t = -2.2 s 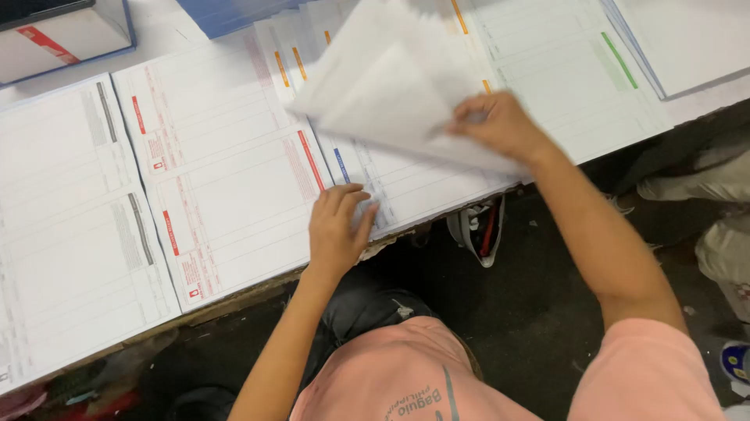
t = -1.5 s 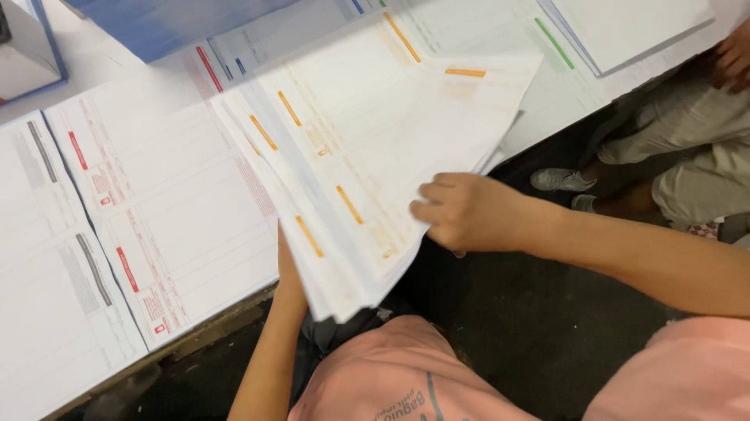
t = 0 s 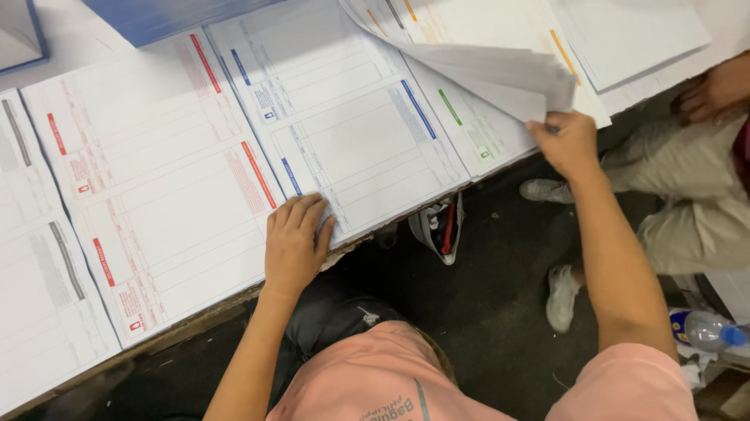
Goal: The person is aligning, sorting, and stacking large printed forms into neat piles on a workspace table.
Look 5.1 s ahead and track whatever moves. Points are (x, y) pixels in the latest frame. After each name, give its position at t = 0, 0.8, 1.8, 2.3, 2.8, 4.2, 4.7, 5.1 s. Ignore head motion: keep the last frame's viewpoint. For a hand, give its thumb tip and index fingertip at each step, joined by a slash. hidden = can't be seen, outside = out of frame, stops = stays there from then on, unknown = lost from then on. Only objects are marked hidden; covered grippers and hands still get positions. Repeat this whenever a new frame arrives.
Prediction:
thick bundle of collated forms: (486, 58) (370, 106) (383, 113) (388, 112) (389, 110) (419, 102) (440, 104) (404, 32)
orange-topped form set: hidden outside outside outside outside (57, 234) (93, 187) (269, 155)
left hand: (331, 221)/(323, 201) (188, 291)/(164, 270) outside (93, 361)/(92, 354) (63, 363)/(61, 329) (197, 257)/(194, 253) (226, 232)/(231, 197) (364, 232)/(373, 216)
right hand: (530, 126)/(539, 124) (367, 178)/(337, 168) (372, 194)/(347, 179) (370, 195)/(344, 179) (368, 196)/(343, 179) (446, 141)/(436, 109) (480, 112)/(472, 81) (481, 117)/(426, 81)

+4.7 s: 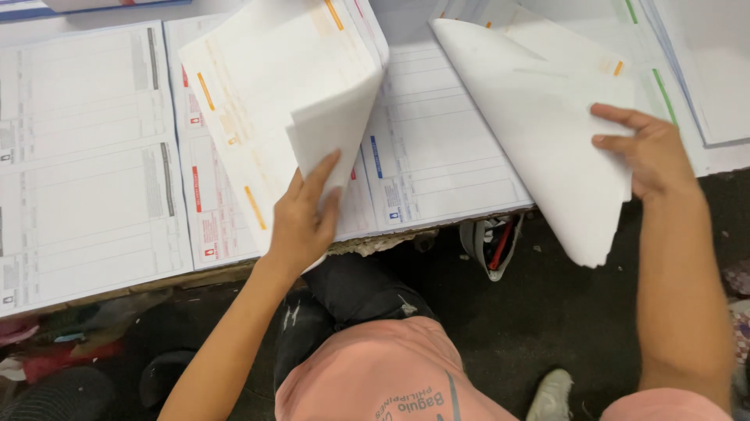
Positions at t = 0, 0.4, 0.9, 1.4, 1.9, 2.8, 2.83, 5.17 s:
thick bundle of collated forms: (551, 123) (591, 43) (440, 102) (435, 93) (440, 91) (430, 93) (429, 87) (623, 72)
orange-topped form set: (287, 117) (395, 129) hidden hidden hidden hidden hidden hidden
left hand: (324, 192)/(343, 160) (437, 228)/(450, 214) (419, 213)/(425, 194) (402, 207)/(395, 208) (417, 227)/(413, 201) (407, 173)/(391, 174) (408, 177)/(393, 176) (398, 203)/(391, 178)
right hand: (593, 141)/(594, 108) (641, 145)/(596, 96) (446, 214)/(448, 203) (469, 172)/(461, 154) (463, 201)/(451, 183) (474, 173)/(485, 171) (479, 165)/(490, 162) outside

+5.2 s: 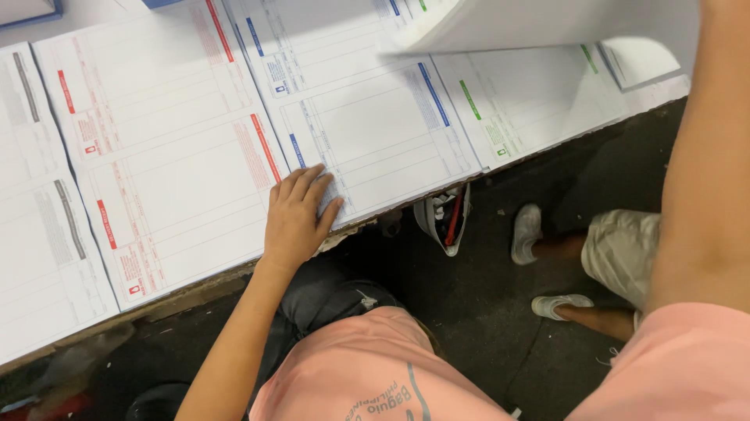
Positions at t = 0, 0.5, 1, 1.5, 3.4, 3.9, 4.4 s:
thick bundle of collated forms: (551, 23) (540, 123) (559, 52) hidden hidden (272, 114) (269, 169)
left hand: (339, 201)/(327, 175) (341, 200)/(329, 174) (343, 198)/(332, 173) (343, 201)/(332, 176) (325, 182)/(316, 156) (92, 159)/(113, 142) (163, 209)/(144, 169)
right hand: (718, 89)/(732, 84) (573, 192)/(582, 185) (655, 105)/(661, 73) unknown

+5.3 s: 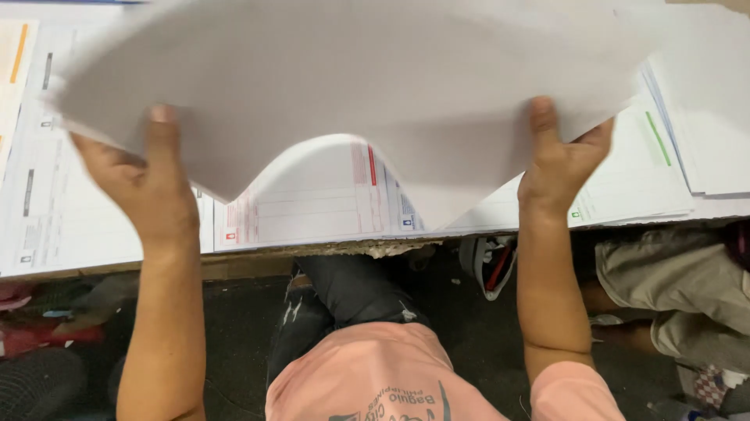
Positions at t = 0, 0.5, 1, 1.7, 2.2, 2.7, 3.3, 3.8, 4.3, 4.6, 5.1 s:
thick bundle of collated forms: (357, 88) (364, 105) (353, 92) (353, 159) (355, 100) (341, 93) (365, 101) (480, 166) outside outside (709, 110)
left hand: (167, 118)/(132, 106) (207, 134)/(185, 118) (193, 124)/(198, 126) (226, 154)/(227, 148) (184, 130)/(151, 99) (182, 115)/(157, 85) (207, 140)/(214, 156) (360, 117)/(353, 105) (519, 137)/(516, 127) (488, 186)/(491, 172) (489, 188)/(490, 179)
right hand: (535, 108)/(576, 89) (497, 133)/(535, 104) (504, 110)/(518, 89) (482, 136)/(482, 130) (552, 129)/(562, 102) (521, 118)/(536, 101) (510, 157)/(507, 145) (569, 237)/(561, 224) outside outside outside

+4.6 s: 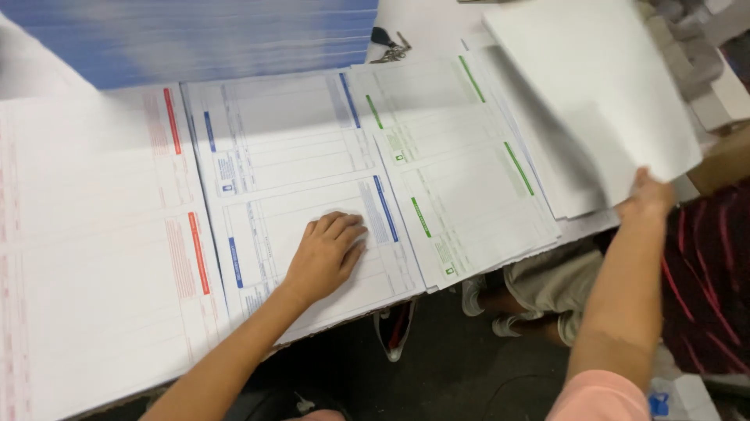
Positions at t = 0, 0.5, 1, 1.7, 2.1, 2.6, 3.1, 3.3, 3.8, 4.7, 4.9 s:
thick bundle of collated forms: (592, 88) (557, 116) hidden hidden hidden hidden hidden hidden (417, 193) stops
orange-topped form set: outside outside outside outside outside outside outside outside (57, 276) (202, 230) (264, 197)
left hand: (361, 246)/(362, 229) (364, 246)/(365, 234) (234, 277)/(220, 251) outside outside outside outside outside (225, 349)/(207, 334) (261, 358)/(272, 324) (231, 336)/(233, 309)
right hand: (642, 168)/(653, 159) (636, 178)/(648, 173) (342, 219)/(344, 203) (331, 222)/(334, 210) (330, 228)/(332, 213) (329, 225)/(329, 210) (323, 227)/(324, 212) (324, 227)/(324, 213) (319, 229)/(321, 214) (314, 254)/(333, 201) (369, 227)/(399, 180)

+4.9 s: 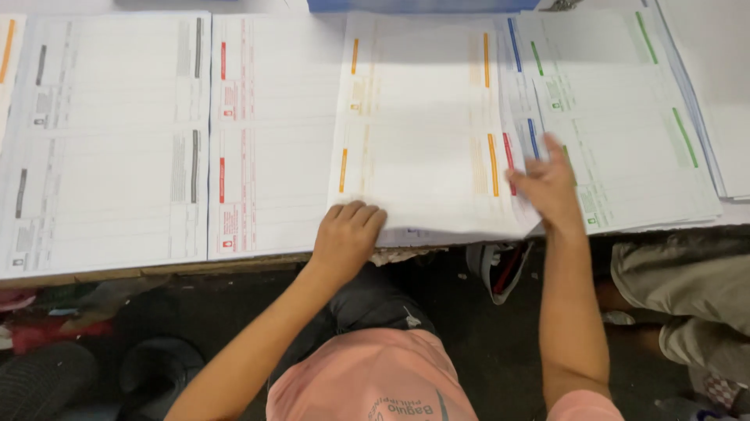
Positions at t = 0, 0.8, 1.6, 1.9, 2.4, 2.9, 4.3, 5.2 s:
orange-topped form set: (422, 123) (441, 111) (484, 60) (506, 128) (625, 136) (715, 106) (541, 125) (555, 133)
orange-topped form set: (8, 70) hidden hidden hidden hidden hidden outside outside
left hand: (375, 232)/(383, 210) (426, 225)/(427, 224) (434, 223)/(429, 206) (431, 226)/(429, 209) (436, 225)/(431, 208) (436, 226)/(431, 208) outside (166, 243)/(157, 229)
right hand: (508, 171)/(547, 132) (478, 213)/(465, 197) (515, 160)/(509, 137) (546, 208)/(552, 209) (625, 223)/(640, 196) (682, 196)/(697, 191) (507, 198)/(494, 182) (502, 196)/(491, 182)

